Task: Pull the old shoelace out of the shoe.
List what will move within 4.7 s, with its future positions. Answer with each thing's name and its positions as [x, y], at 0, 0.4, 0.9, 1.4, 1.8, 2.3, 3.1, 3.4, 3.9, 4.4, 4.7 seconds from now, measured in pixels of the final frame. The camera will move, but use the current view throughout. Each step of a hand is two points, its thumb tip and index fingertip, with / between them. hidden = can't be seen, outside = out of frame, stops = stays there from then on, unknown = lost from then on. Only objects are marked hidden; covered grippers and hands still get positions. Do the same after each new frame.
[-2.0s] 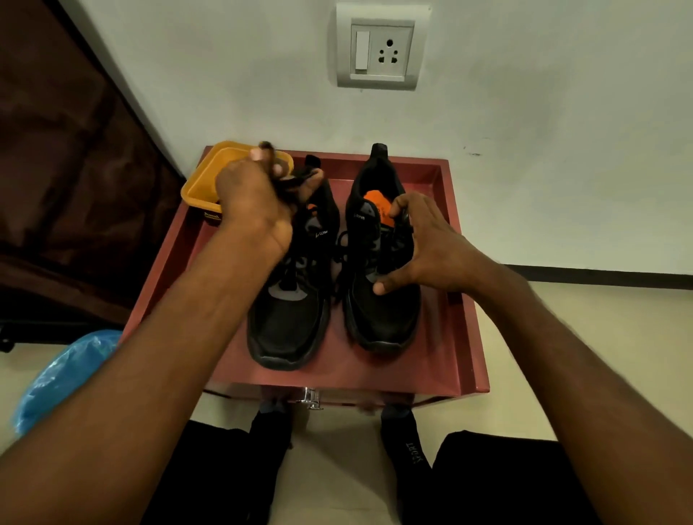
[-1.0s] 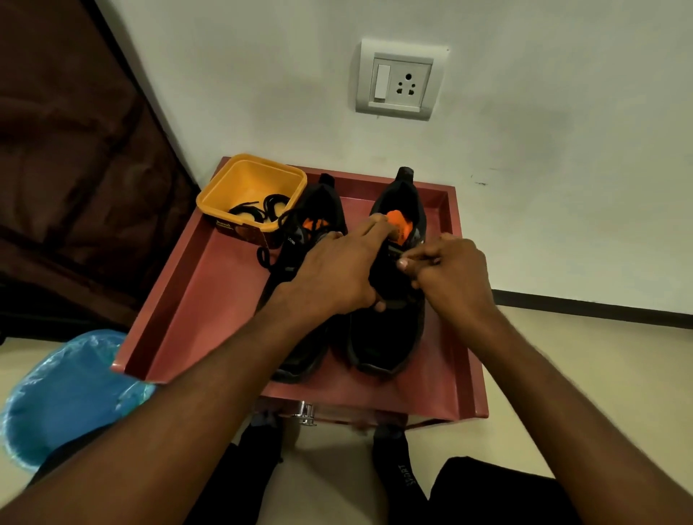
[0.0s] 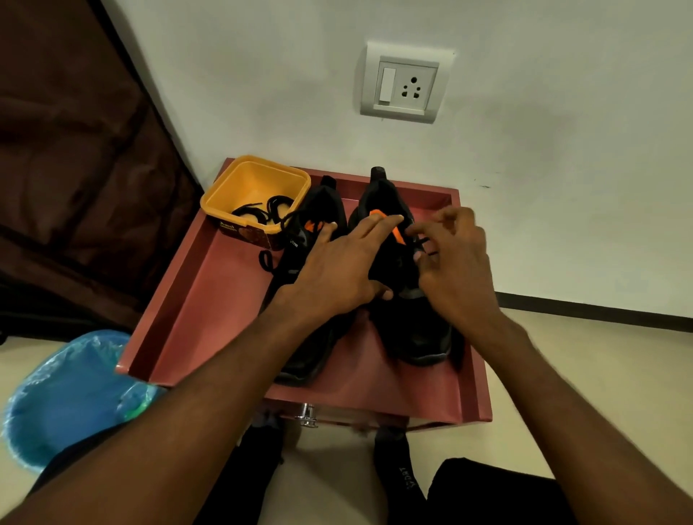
black shoelace: [414, 247] [419, 247] [398, 253] [400, 248] [449, 229] [480, 233] [392, 246] [394, 250] [392, 249] [390, 242] [391, 252]
left hand: [390, 294]/[397, 212] [407, 298]/[385, 212] [404, 298]/[383, 215] [406, 298]/[385, 221] [405, 298]/[384, 226] [403, 300]/[378, 226] [391, 257]/[393, 248] [387, 259]/[393, 243] [394, 252]/[390, 244] [379, 226]/[385, 226] [394, 256]/[389, 241]
right hand: [424, 253]/[411, 229] [438, 233]/[421, 234] [402, 252]/[399, 251] [392, 252]/[399, 234] [468, 211]/[486, 207] [514, 191]/[507, 193] [399, 249]/[388, 226] [398, 239]/[396, 231] [407, 233]/[403, 226] [405, 234]/[406, 226] [394, 237]/[396, 227]

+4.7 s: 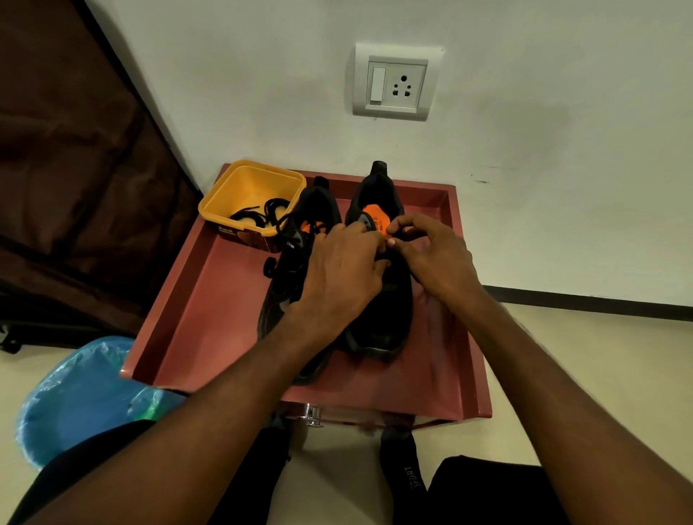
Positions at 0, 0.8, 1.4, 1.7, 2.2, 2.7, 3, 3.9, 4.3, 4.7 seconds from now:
black shoelace: [387, 251] [384, 251] [376, 242] [372, 240] [377, 249] [367, 232] [344, 228] [397, 258] [395, 250] [387, 256]
left hand: [389, 255]/[385, 240] [383, 257]/[375, 243] [385, 228]/[364, 227] [371, 223]/[368, 231] [380, 253]/[368, 250] [352, 218]/[360, 231] [322, 211]/[314, 223] [383, 301]/[384, 226] [380, 301]/[372, 202] [381, 301]/[374, 200]
right hand: [390, 236]/[391, 226] [390, 244]/[386, 232] [390, 241]/[386, 233] [390, 242]/[387, 232] [391, 241]/[388, 233] [394, 240]/[390, 234] [388, 241]/[380, 235] [434, 241]/[428, 247] [405, 234]/[400, 245] [386, 255]/[390, 251]

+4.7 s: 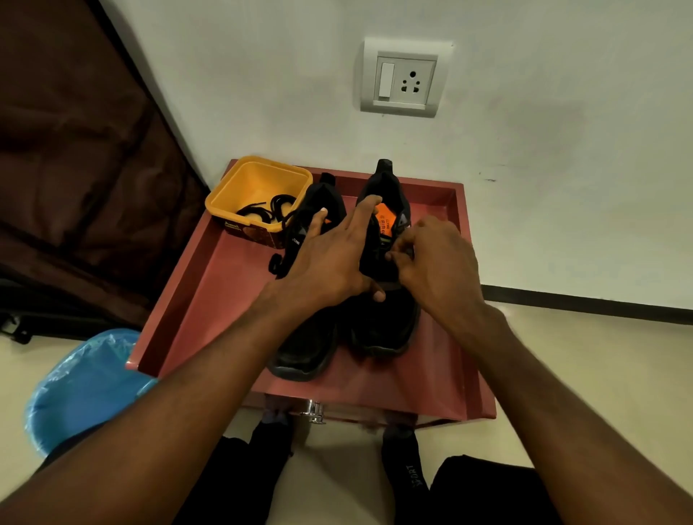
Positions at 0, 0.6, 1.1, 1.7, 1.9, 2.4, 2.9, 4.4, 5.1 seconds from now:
black shoelace: [392, 253] [395, 248] [402, 244] [419, 246] [397, 255] [425, 265] [431, 229] [413, 255] [410, 264]
right hand: [391, 253]/[396, 248] [386, 247]/[399, 245] [392, 241]/[407, 233] [429, 221]/[455, 200] [395, 251]/[403, 244] [422, 224]/[434, 205] [468, 185]/[465, 191] [410, 234]/[406, 242] [403, 253]/[408, 262]

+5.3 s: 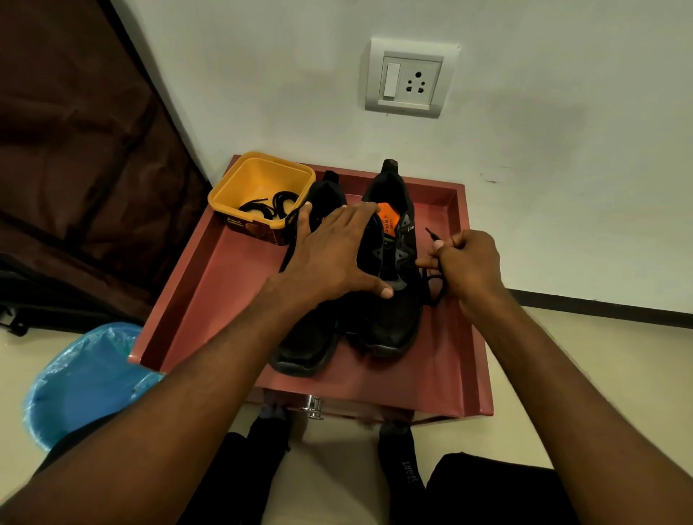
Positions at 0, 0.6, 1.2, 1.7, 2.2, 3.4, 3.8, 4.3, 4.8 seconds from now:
black shoelace: [432, 271] [393, 261] [392, 262] [394, 258] [399, 256] [386, 259] [386, 239] [368, 203] [391, 261]
left hand: [394, 290]/[377, 203] [385, 257]/[387, 257] [385, 260]/[387, 267] [384, 253]/[385, 258] [404, 255]/[391, 242] [376, 253]/[379, 254] [389, 222]/[381, 220] [360, 162]/[370, 170] [391, 258]/[385, 248]
right hand: [439, 247]/[440, 250] [384, 297]/[390, 230] [386, 310]/[391, 237] [383, 310]/[389, 232] [382, 303]/[388, 231] [383, 303]/[391, 231] [384, 303]/[395, 223] [386, 303]/[393, 231] [386, 302]/[393, 234]

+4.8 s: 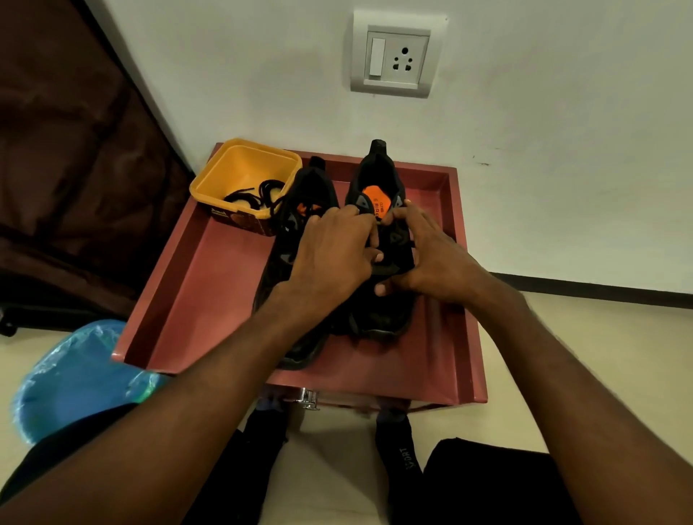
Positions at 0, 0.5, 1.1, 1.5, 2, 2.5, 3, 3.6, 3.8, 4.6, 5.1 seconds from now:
black shoelace: [381, 249] [337, 195] [374, 225] [377, 241] [342, 223] [388, 249] [402, 235] [415, 237] [398, 232] [392, 237] [423, 230]
left hand: [381, 246]/[375, 236] [333, 154]/[342, 166] [373, 197]/[374, 204] [385, 243]/[370, 233] [335, 187]/[326, 202] [378, 285]/[381, 191] [379, 285]/[368, 177] stops
right hand: [377, 291]/[383, 221] [376, 291]/[385, 220] [375, 290]/[387, 211] [375, 294]/[383, 217] [376, 292]/[384, 220] [380, 251]/[376, 254] [414, 226]/[406, 217] [428, 227]/[419, 227] [394, 235]/[391, 212] [385, 242]/[383, 228] [446, 212]/[448, 204]

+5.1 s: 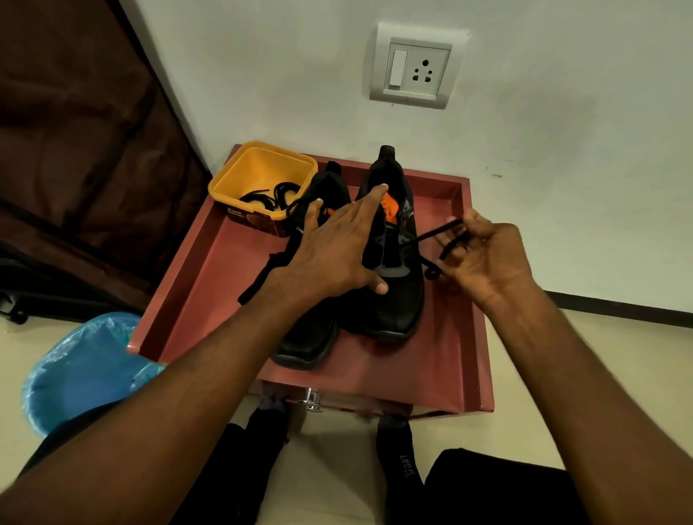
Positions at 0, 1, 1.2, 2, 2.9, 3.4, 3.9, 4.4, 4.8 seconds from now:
black shoelace: [435, 238] [436, 249] [401, 250] [416, 255] [425, 270] [446, 248] [435, 271] [454, 253] [431, 269]
left hand: [389, 291]/[382, 182] [391, 290]/[382, 182] [390, 290]/[383, 184] [393, 289]/[385, 185] [415, 297]/[387, 195] [413, 303]/[389, 196] [408, 300]/[386, 194] stops
right hand: [459, 221]/[462, 213] [426, 209]/[434, 198] [392, 259]/[393, 245] [400, 242]/[406, 244] [412, 262]/[417, 269] [499, 189]/[485, 187] [412, 267]/[413, 258] [501, 189]/[489, 185] [410, 266]/[413, 256]

